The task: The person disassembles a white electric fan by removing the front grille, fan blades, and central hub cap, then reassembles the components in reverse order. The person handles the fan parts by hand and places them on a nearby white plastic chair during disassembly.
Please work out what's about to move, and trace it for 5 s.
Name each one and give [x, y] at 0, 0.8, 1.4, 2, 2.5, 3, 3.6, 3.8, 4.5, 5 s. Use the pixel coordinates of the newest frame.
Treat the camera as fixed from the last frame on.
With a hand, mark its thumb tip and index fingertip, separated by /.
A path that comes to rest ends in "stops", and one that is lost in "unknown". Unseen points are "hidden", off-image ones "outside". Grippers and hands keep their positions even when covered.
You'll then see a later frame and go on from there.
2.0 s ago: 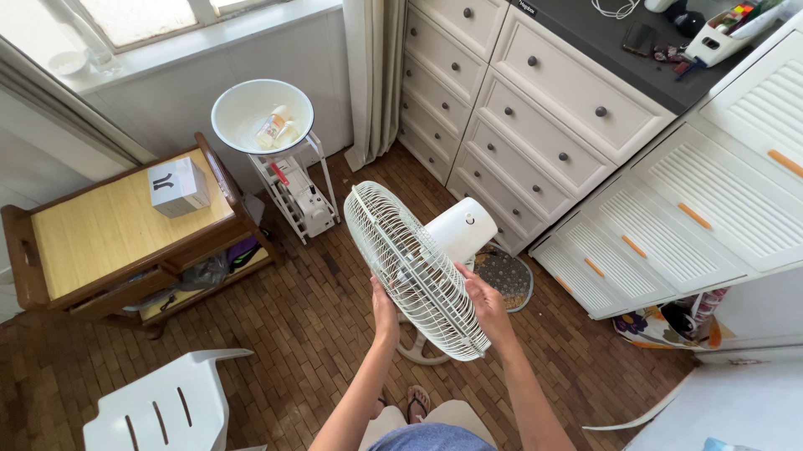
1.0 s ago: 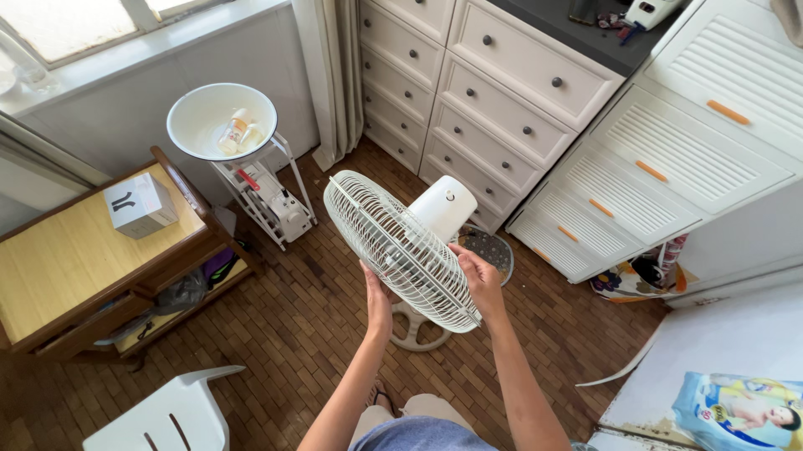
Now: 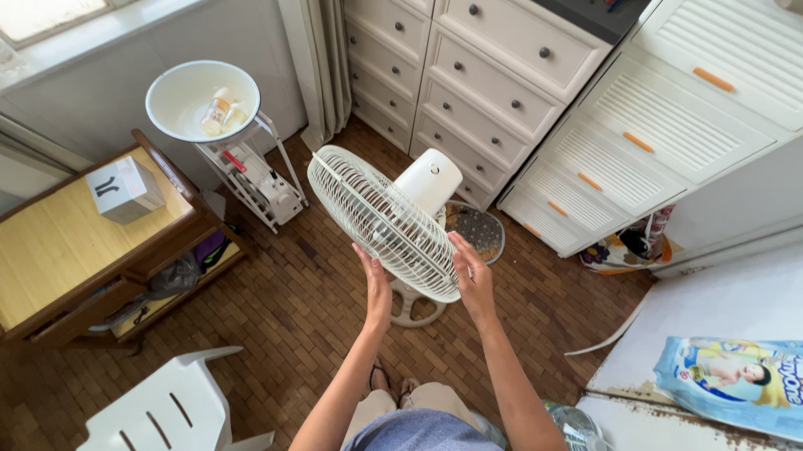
white pedestal fan body with rear grille: [419, 195] [412, 200] [402, 202] [421, 202] [432, 205] [433, 211] [431, 209] [435, 210] [425, 210] [427, 218]
white wire front grille: [378, 233] [376, 238] [368, 240] [381, 233] [390, 235] [391, 242] [390, 240] [392, 241] [383, 247] [382, 260]
left hand: [375, 261]/[354, 243] [378, 269]/[360, 243] [341, 237]/[339, 214] [420, 283]/[431, 273] [440, 284]/[445, 278] [438, 285]/[442, 281] [439, 283]/[442, 281] [440, 285]/[441, 283] [411, 278]/[375, 249] [393, 278]/[417, 282]
right hand: [454, 254]/[450, 236] [428, 287]/[425, 275] [398, 279]/[399, 267] [457, 299]/[464, 293] [460, 294]/[465, 292] [453, 300]/[458, 291] [459, 301]/[466, 304] [464, 303]/[466, 307] [481, 321]/[473, 315] [474, 312]/[470, 303]

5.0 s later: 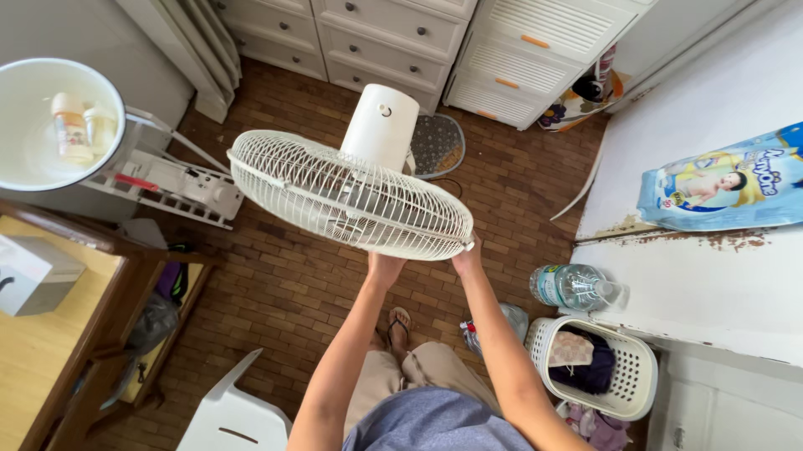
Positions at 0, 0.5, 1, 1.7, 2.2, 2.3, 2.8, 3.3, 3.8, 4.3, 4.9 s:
white pedestal fan body with rear grille: [375, 148] [378, 151] [382, 150] [383, 145] [381, 152] [378, 156] [380, 165] [370, 164] [396, 168] stops
white wire front grille: [348, 213] [349, 217] [358, 215] [362, 206] [357, 215] [353, 222] [353, 232] [350, 227] [370, 227] stops
left hand: [368, 228]/[394, 219] [400, 223]/[417, 220] [396, 224]/[410, 219] [332, 209]/[348, 206] [289, 167]/[306, 159] [289, 163]/[308, 157] [284, 159]/[301, 158] [235, 156]/[251, 152] [248, 159]/[260, 168] [233, 149]/[222, 152] [238, 154]/[232, 149]
right hand: [462, 223]/[455, 215] [445, 214]/[438, 210] [452, 206]/[446, 200] [415, 226]/[399, 226] [373, 223]/[359, 217] [368, 223]/[353, 215] [363, 222]/[351, 199] [355, 213]/[343, 198] [365, 224]/[356, 219] stops

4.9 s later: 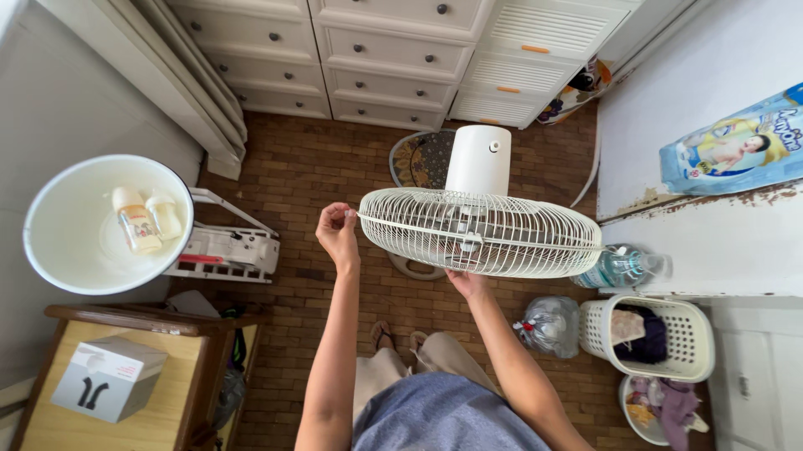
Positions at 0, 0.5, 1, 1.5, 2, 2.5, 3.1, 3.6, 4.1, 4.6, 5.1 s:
white pedestal fan body with rear grille: [477, 183] [472, 179] [462, 175] [458, 179] [470, 184] [455, 165] stops
white wire front grille: [477, 247] [461, 245] [442, 248] [436, 257] [446, 264] [448, 274] [450, 282] [405, 316] [380, 449] outside outside
left hand: [352, 209]/[346, 206] [423, 228]/[426, 222] [472, 222]/[474, 211] [461, 216]/[457, 200] [451, 228]/[437, 203] [398, 232]/[401, 216] [382, 264]/[395, 247] [344, 432]/[340, 404] outside outside outside
right hand: [467, 243]/[457, 241] [517, 239]/[504, 233] [539, 250]/[524, 244] [554, 246]/[533, 241] [577, 228]/[552, 221] [575, 232]/[552, 228] [560, 253]/[538, 253] [491, 291]/[472, 277] [404, 425]/[380, 411] outside outside

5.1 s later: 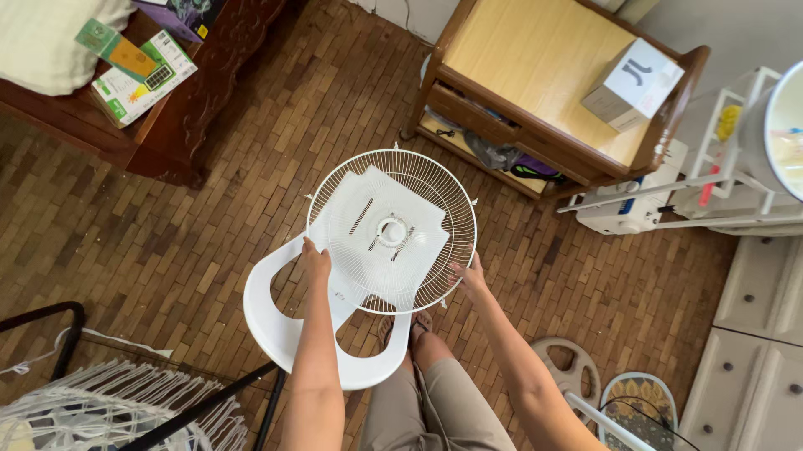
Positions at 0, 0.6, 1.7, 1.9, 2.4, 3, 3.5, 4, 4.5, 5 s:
white pedestal fan body with rear grille: [600, 420] [600, 420] [600, 420] [600, 420] [600, 420] outside outside outside stops
white wire front grille: [391, 232] [388, 227] [407, 211] stops
left hand: [324, 245]/[300, 229] [338, 240]/[322, 218] [550, 365]/[560, 359] [604, 424]/[615, 420] outside outside outside outside outside outside
right hand: [453, 265]/[469, 242] [440, 257]/[456, 234] [566, 384]/[560, 370] outside/[610, 448] outside outside outside outside outside outside

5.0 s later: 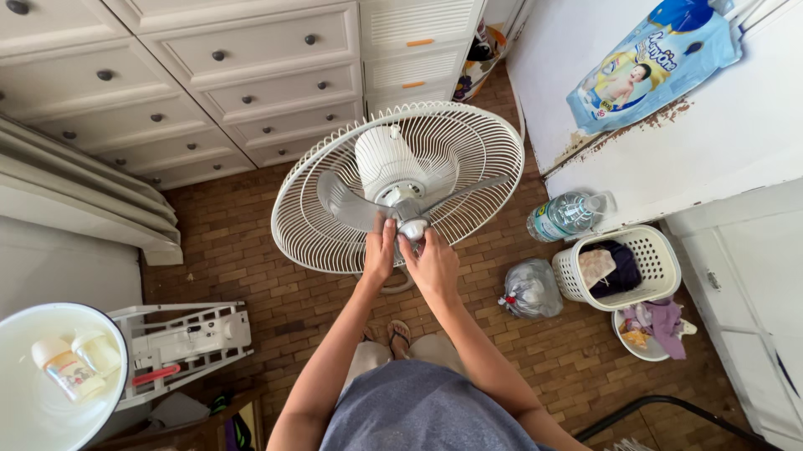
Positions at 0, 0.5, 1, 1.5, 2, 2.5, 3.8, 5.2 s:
small white hub cap: [413, 229] [414, 231] [414, 234] [414, 232] [415, 232] [413, 231] [305, 404] outside
translucent gray fan blades: [406, 213] [408, 214] [409, 217] [411, 214] [413, 215] [412, 213] [386, 216] [386, 216]
left hand: [390, 219]/[394, 214] [388, 220]/[392, 211] [390, 220]/[393, 211] [391, 219]/[393, 213] [393, 218]/[395, 216] [392, 217]/[395, 214] [305, 444]/[302, 434] outside
right hand: [402, 237]/[422, 242] [405, 232]/[417, 244] [408, 245]/[422, 235] [418, 243]/[425, 240] [415, 246]/[424, 237] [416, 240]/[429, 230] [321, 391]/[311, 388] outside

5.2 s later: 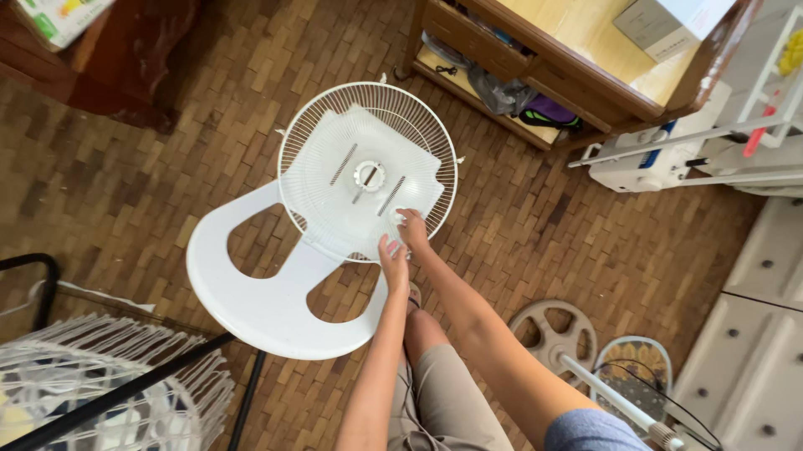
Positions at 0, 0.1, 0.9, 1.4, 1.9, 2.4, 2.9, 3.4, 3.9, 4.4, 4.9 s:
small white hub cap: [399, 217] [400, 214] [388, 185] stops
translucent gray fan blades: outside outside outside outside outside outside outside outside outside outside [680, 442]
left hand: [403, 245]/[386, 234] [404, 244]/[389, 232] [581, 344]/[589, 333] outside outside outside outside outside outside outside outside/[693, 432]
right hand: [397, 224]/[394, 205] [401, 220]/[398, 199] [618, 389]/[618, 375] outside outside outside outside outside outside outside outside

